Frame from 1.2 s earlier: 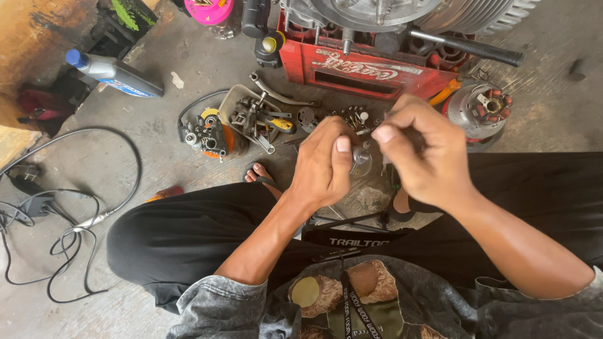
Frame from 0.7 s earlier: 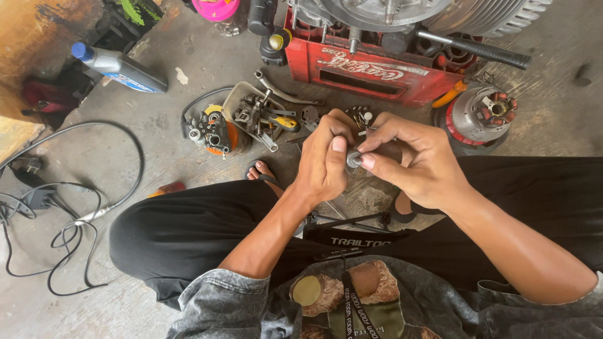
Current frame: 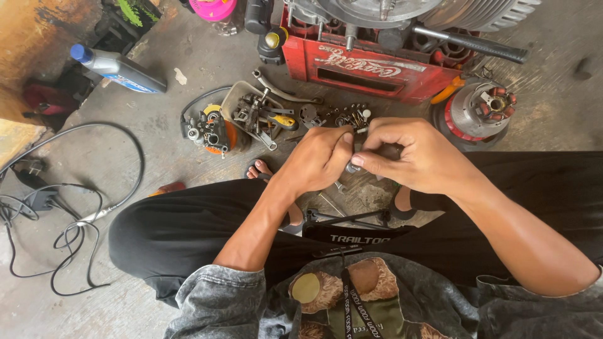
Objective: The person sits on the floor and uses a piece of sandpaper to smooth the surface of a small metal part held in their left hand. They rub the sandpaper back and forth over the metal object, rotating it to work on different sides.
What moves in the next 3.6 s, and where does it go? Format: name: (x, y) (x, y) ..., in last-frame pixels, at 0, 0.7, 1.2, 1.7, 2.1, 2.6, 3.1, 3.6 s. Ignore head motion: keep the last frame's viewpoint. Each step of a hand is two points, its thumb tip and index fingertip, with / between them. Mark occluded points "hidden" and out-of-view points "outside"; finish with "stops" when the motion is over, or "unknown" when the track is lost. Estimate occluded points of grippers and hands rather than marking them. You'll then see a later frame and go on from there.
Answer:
small silver metal cylinder: (352, 162) (342, 160) (341, 149) (337, 136) (334, 126) (330, 114) (331, 98) (338, 90)
small piece of dark sandpaper: (388, 153) (368, 162) (366, 152) (341, 131) (338, 135) (333, 140) (329, 145) (329, 145)
left hand: (349, 133)/(341, 157) (339, 115)/(328, 160) (332, 115)/(329, 143) (309, 104)/(313, 106) (308, 94)/(319, 90) (329, 86)/(340, 85) (325, 75)/(336, 74) (330, 92)/(337, 78)
right hand: (355, 158)/(368, 168) (351, 166)/(350, 158) (345, 150)/(351, 150) (341, 127)/(334, 113) (335, 172)/(331, 160) (339, 106)/(337, 117) (331, 111)/(330, 123) (354, 83)/(333, 117)

